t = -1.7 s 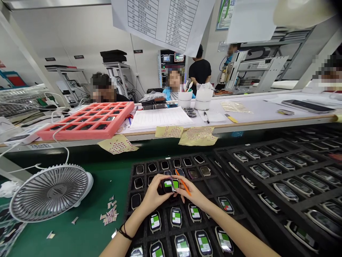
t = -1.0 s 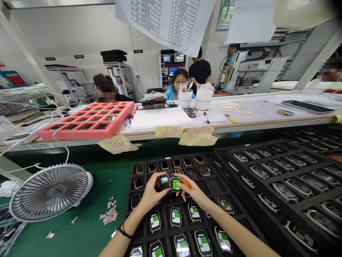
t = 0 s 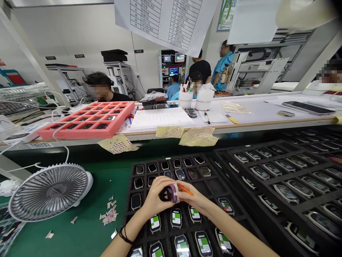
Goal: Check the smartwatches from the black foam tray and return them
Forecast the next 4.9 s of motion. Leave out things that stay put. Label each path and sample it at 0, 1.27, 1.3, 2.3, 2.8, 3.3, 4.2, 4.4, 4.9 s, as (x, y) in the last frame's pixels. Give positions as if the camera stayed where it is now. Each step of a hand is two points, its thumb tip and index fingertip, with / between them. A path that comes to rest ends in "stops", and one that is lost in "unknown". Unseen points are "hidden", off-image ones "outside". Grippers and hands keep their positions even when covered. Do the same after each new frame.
orange plastic stick: (185, 190) (200, 189) (200, 189) (197, 190) (242, 186) (327, 233) (183, 210) (178, 213) (182, 203)
purple smartwatch: (171, 193) (168, 189) (168, 189) (169, 190) (184, 191) (213, 179) (220, 189) stops
silver smartwatch: (176, 192) (173, 188) (173, 188) (174, 189) (189, 190) (195, 189) (204, 188) stops
silver smartwatch: (154, 223) (154, 223) (154, 223) (154, 223) (154, 223) (154, 223) (154, 223) (155, 222) (156, 195)
silver smartwatch: (176, 218) (176, 218) (176, 218) (176, 218) (176, 218) (176, 218) (176, 218) (172, 219) (172, 205)
left hand: (176, 199)/(177, 185) (174, 195)/(173, 180) (174, 195)/(173, 180) (176, 196)/(175, 181) (191, 198)/(190, 183) (224, 191)/(213, 178) (151, 233)/(156, 220) (153, 233)/(156, 218) (161, 207)/(155, 192)
right hand: (176, 194)/(170, 185) (200, 178)/(189, 196) (200, 178)/(189, 196) (196, 179)/(187, 198) (244, 174)/(226, 186) (330, 219)/(295, 222) (183, 217)/(176, 210) (175, 215)/(171, 211) (174, 200)/(167, 199)

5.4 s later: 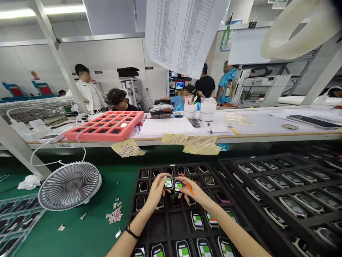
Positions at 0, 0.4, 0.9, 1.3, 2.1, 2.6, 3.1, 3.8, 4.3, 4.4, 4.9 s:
silver smartwatch: (168, 183) (165, 183) (166, 182) (168, 184) (167, 183) (168, 184) (168, 184) (168, 184) (168, 190) stops
silver smartwatch: (178, 186) (182, 188) (180, 188) (182, 189) (179, 187) (181, 187) (181, 188) (180, 188) (183, 191) stops
left hand: (167, 177)/(168, 175) (167, 180)/(167, 176) (166, 180)/(168, 176) (166, 180)/(169, 177) (171, 187)/(168, 176) (172, 188)/(169, 176) (170, 183)/(170, 177) (172, 186)/(170, 178) (169, 182)/(171, 183) stops
right hand: (178, 187)/(175, 179) (182, 181)/(177, 180) (182, 185)/(177, 179) (182, 185)/(177, 180) (179, 189)/(176, 178) (180, 186)/(177, 178) (182, 185)/(177, 179) (180, 188)/(176, 179) (182, 184)/(178, 183) stops

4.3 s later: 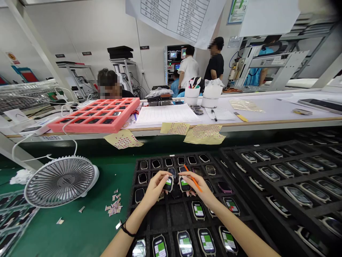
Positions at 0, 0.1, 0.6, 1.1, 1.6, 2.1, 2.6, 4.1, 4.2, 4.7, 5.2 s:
orange plastic stick: (193, 178) (193, 178) (194, 178) (191, 179) (193, 180) (192, 179) (194, 178) (191, 178) (191, 178) (193, 177) (183, 186)
silver smartwatch: (168, 183) (169, 181) (168, 182) (168, 176) (167, 180) (165, 179) (167, 176) (165, 177) (165, 177) (169, 178) (170, 189)
silver smartwatch: (184, 183) (184, 182) (183, 183) (182, 180) (184, 183) (185, 183) (183, 178) (181, 177) (181, 177) (184, 180) (176, 187)
left hand: (170, 175)/(172, 176) (170, 176)/(172, 174) (168, 175)/(171, 176) (170, 178)/(169, 170) (172, 177)/(171, 174) (171, 178)/(168, 173) (166, 173)/(168, 168) (168, 174)/(167, 169) (169, 175)/(167, 169) (174, 185)/(170, 169) (170, 192)/(179, 179)
right hand: (183, 177)/(178, 175) (183, 178)/(178, 173) (184, 176)/(178, 175) (181, 182)/(178, 172) (182, 180)/(179, 176) (181, 182)/(179, 176) (185, 176)/(180, 170) (182, 182)/(179, 170) (182, 182)/(178, 170) (184, 177)/(179, 170) (175, 189)/(171, 175)

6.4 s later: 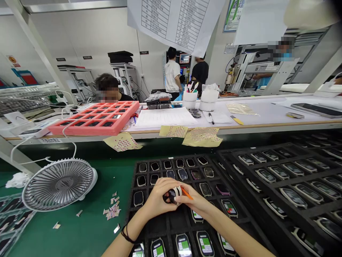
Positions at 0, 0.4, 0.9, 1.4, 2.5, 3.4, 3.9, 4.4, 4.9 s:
orange plastic stick: (186, 193) (190, 182) (200, 185) (202, 188) (203, 190) (200, 190) stops
left hand: (175, 201)/(182, 187) (174, 199)/(180, 183) stops
right hand: (175, 200)/(169, 184) (183, 180)/(176, 177) (198, 175)/(190, 192) (199, 178)/(190, 196) (201, 180)/(191, 197) (196, 179)/(189, 197) (195, 180)/(187, 199) (197, 181)/(189, 201) (196, 182)/(188, 202)

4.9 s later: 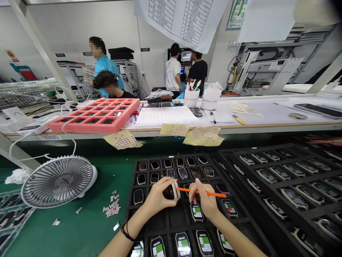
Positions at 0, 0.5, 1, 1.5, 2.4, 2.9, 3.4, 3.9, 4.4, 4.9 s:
orange plastic stick: (201, 192) (192, 184) (195, 199) (198, 208) (166, 225) outside (200, 239) (209, 192) (211, 191) (188, 168)
silver smartwatch: (174, 191) (171, 190) (168, 204) (166, 216) hidden hidden hidden (135, 201) stops
silver smartwatch: (178, 190) (176, 187) (176, 199) (173, 210) (157, 217) (159, 218) (153, 204) stops
silver smartwatch: (197, 212) (197, 212) (197, 212) (197, 212) (197, 212) (197, 212) (197, 212) (196, 204) (193, 195) (169, 177)
silver smartwatch: hidden hidden hidden hidden (213, 220) (213, 220) (213, 220) (211, 203) (215, 199) (182, 175)
left hand: (175, 199)/(179, 182) (175, 199)/(179, 182) (178, 210)/(180, 188) (175, 220)/(178, 203) (143, 224)/(151, 209) (144, 218)/(153, 200) (155, 205)/(156, 195) (186, 203)/(190, 195) (188, 199)/(189, 189) (171, 172)/(171, 167)
right hand: (197, 181)/(189, 201) (180, 184)/(186, 187) (181, 202)/(193, 197) (187, 208)/(196, 211) (161, 233)/(160, 236) outside (188, 246)/(196, 244) (205, 189)/(200, 191) (202, 183)/(198, 186) (181, 173)/(178, 166)

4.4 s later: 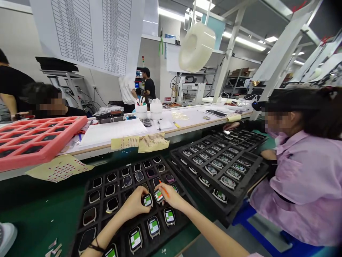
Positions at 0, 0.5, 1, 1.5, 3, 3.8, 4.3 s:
orange plastic stick: (165, 190) (142, 177) (144, 181) stops
silver smartwatch: (147, 201) (114, 193) (111, 189) (112, 187) (111, 187) (109, 192) (113, 187)
silver smartwatch: (159, 195) (127, 185) (127, 186) (126, 185) (125, 185) (130, 188) (128, 185)
left hand: (147, 207)/(148, 196) (125, 187)/(128, 182) (127, 189)/(128, 184) (124, 188)/(128, 183) (124, 188)/(126, 182) (124, 186)/(128, 188) (127, 190)/(128, 183)
right hand: (157, 186)/(155, 191) (135, 184)/(133, 178) (136, 184)/(133, 184) (136, 185)/(133, 183) (135, 188)/(134, 183) (136, 184)/(137, 185) (135, 188)/(135, 183)

